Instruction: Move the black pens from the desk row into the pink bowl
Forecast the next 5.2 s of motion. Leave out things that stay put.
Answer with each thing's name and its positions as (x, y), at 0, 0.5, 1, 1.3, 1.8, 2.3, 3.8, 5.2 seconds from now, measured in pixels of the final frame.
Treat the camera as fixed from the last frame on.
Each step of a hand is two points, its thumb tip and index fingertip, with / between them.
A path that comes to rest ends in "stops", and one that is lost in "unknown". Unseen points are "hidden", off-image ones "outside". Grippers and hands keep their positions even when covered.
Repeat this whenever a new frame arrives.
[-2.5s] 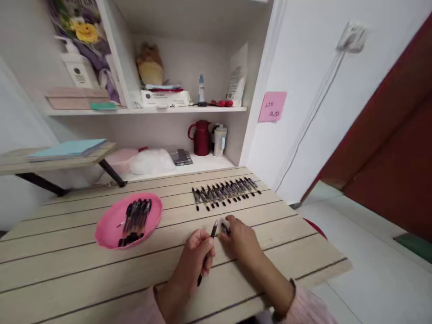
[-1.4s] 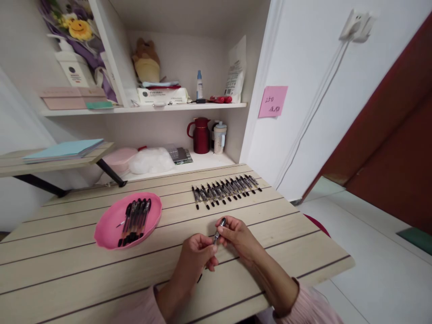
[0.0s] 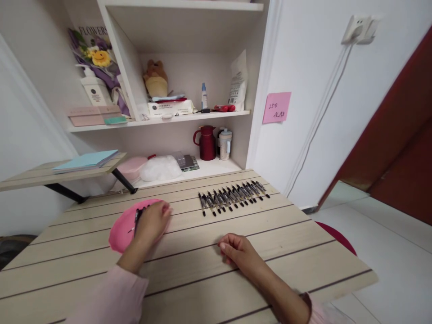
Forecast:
black gel pen: (202, 203) (203, 201) (194, 212) (186, 223) (192, 220) (198, 221) (202, 208) (201, 208)
left hand: (171, 210)/(171, 209) (204, 209)/(201, 202) (198, 219)/(197, 214) (191, 230)/(193, 227) (196, 224)/(200, 232) (203, 226)/(204, 236) (206, 209)/(207, 211) (204, 207)/(207, 210)
right hand: (219, 244)/(222, 251) (217, 247)/(220, 253) (212, 238)/(214, 241) (205, 209)/(208, 204) (204, 208)/(204, 206) (209, 200)/(209, 200) (205, 191)/(209, 197) (206, 192)/(208, 195)

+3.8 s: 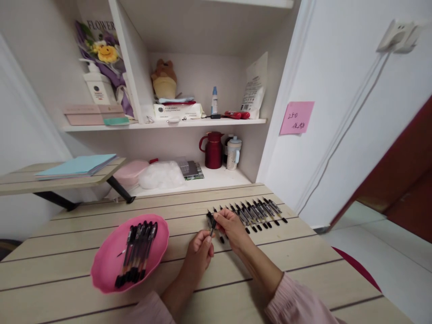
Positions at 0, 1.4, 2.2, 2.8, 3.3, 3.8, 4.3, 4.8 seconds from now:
black gel pen: (210, 237) (209, 236) (204, 232) (191, 228) (210, 238) (214, 239) (214, 238) (196, 219)
left hand: (214, 237)/(215, 237) (212, 234)/(215, 236) (207, 232)/(209, 233) (194, 228)/(196, 230) (213, 241)/(213, 243) (216, 242)/(216, 246) (213, 242)/(214, 246) (194, 227)/(195, 225)
right hand: (214, 213)/(218, 220) (214, 215)/(217, 217) (215, 210)/(213, 209) (206, 225)/(204, 222) (233, 213)/(233, 210) (227, 220)/(227, 218) (218, 228)/(218, 228) (230, 220)/(231, 229)

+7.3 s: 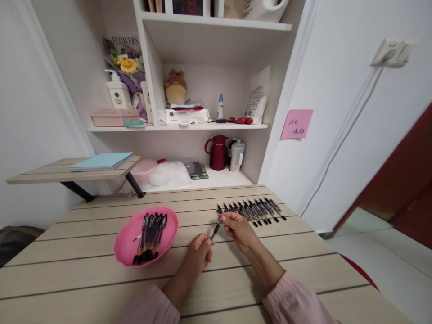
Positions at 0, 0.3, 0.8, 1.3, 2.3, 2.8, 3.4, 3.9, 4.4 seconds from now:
black gel pen: (212, 238) (212, 237) (212, 236) (213, 238) (214, 238) (213, 236) (204, 230) (205, 230) (212, 234)
left hand: (213, 239)/(212, 245) (213, 240)/(213, 245) (214, 239)/(214, 244) (215, 240)/(215, 245) (214, 241)/(215, 246) (212, 241)/(213, 246) (204, 233)/(206, 237) (206, 234)/(207, 239) (211, 240)/(211, 245)
right hand: (222, 219)/(222, 218) (219, 220)/(221, 221) (222, 219)/(217, 219) (223, 221)/(220, 223) (220, 224)/(222, 225) (221, 224)/(223, 225) (222, 214)/(223, 215) (217, 217)/(216, 215) (227, 212)/(228, 209)

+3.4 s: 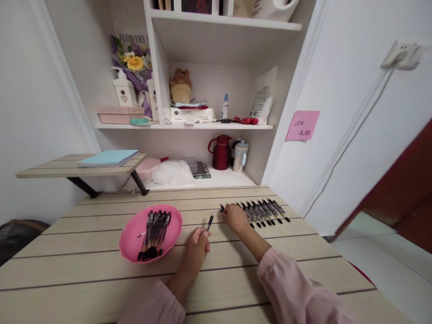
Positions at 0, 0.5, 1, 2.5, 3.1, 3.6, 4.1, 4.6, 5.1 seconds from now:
black gel pen: (208, 229) (209, 229) (216, 232) (216, 234) (152, 224) hidden hidden hidden hidden
black gel pen: hidden hidden hidden hidden (228, 216) (222, 220) (201, 231) (208, 232) (218, 236)
left hand: (209, 232)/(210, 236) (210, 233)/(211, 238) (215, 239)/(215, 244) (214, 241)/(216, 246) (156, 228)/(154, 233) (187, 223)/(186, 228) (204, 230)/(204, 233) (211, 231)/(211, 237) (219, 239)/(219, 244)
right hand: (225, 214)/(226, 215) (221, 216)/(220, 214) (232, 211)/(233, 209) (223, 219)/(226, 223) (240, 214)/(241, 221) (227, 229)/(229, 233) (236, 225)/(235, 227) (237, 225)/(235, 226) (232, 215)/(230, 215)

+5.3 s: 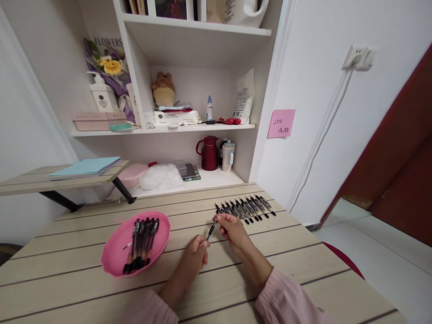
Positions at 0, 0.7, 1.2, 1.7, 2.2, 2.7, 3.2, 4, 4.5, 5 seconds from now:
left hand: (209, 243)/(208, 248) (210, 243)/(209, 247) (210, 242)/(209, 247) (211, 242)/(209, 248) (211, 242)/(209, 247) (204, 236)/(205, 242) (203, 235)/(204, 241) (211, 243)/(211, 250) stops
right hand: (217, 217)/(216, 219) (215, 218)/(213, 223) (216, 222)/(215, 223) (214, 224)/(214, 224) (214, 224)/(217, 227) (220, 214)/(222, 214) (214, 238)/(211, 233) (225, 214)/(226, 215) (215, 225)/(215, 224) (213, 227)/(213, 227)

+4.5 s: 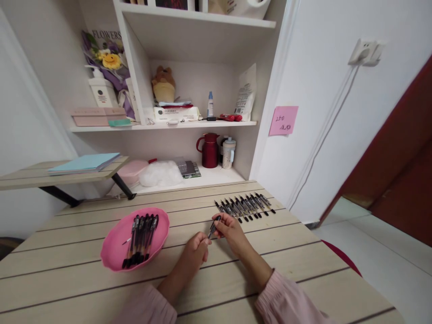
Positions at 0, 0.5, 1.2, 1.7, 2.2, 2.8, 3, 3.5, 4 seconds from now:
black gel pen: (210, 235) (210, 236) (136, 221) (132, 233) (127, 244) stops
black gel pen: (221, 210) (221, 210) (222, 212) (209, 216) (189, 223) (190, 226) (194, 226) (204, 232) (207, 232)
left hand: (211, 241)/(209, 246) (211, 243)/(210, 247) (134, 226)/(134, 235) (145, 227)/(142, 233) (192, 225)/(195, 223) (193, 230)/(195, 233) (195, 230)/(197, 235) (203, 238)/(206, 245) (205, 240)/(208, 247)
right hand: (214, 222)/(214, 220) (212, 224)/(212, 224) (229, 224)/(232, 227) (216, 227)/(219, 234) (196, 242)/(203, 250) (230, 218)/(232, 221) (229, 219)/(230, 221) (223, 214)/(221, 213) (218, 215)/(218, 215)

